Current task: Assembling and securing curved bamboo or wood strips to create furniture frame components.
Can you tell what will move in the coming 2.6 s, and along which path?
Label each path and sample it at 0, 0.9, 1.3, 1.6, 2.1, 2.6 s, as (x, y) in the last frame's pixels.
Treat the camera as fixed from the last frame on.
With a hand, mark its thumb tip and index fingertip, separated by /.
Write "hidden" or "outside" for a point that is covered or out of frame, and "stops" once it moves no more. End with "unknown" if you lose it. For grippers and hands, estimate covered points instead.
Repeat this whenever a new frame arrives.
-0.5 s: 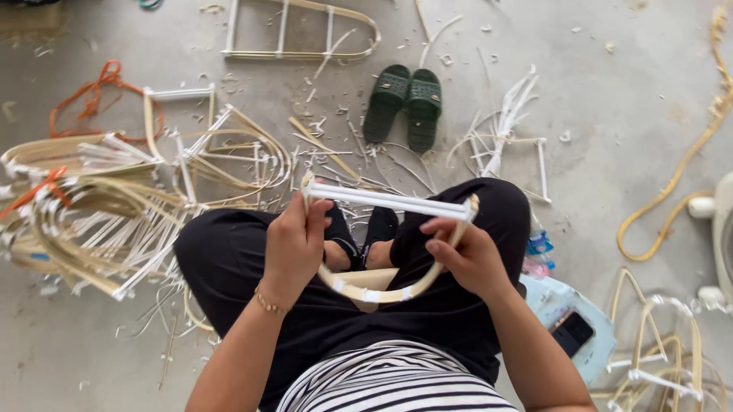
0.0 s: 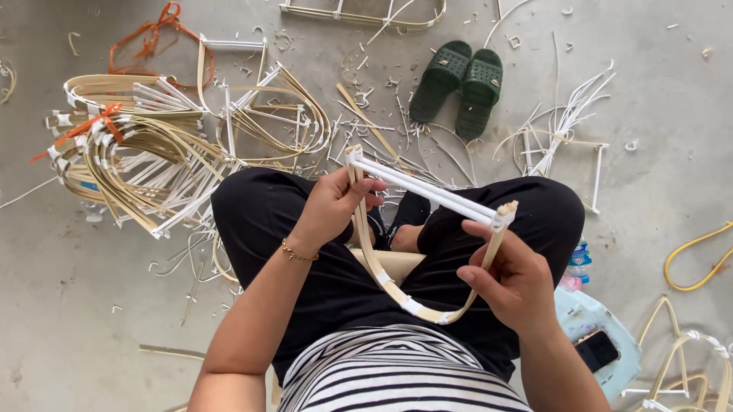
U-shaped bamboo frame with white crossbar: (426, 235) (338, 156) (287, 147) (287, 179) (365, 201) (366, 204)
cutter with gray wrapped handles: hidden (498, 254) (553, 229) (629, 195) (388, 168) (386, 179)
left hand: (370, 179)/(379, 181) (344, 163)/(357, 170) (342, 142)/(364, 155) (351, 174)/(365, 179) (378, 206)/(382, 204) (383, 218)/(390, 209)
right hand: (459, 271)/(468, 232) (538, 266)/(539, 268) (526, 236)/(525, 233) (626, 194)/(626, 187) (397, 182)/(386, 160) (399, 192)/(381, 175)

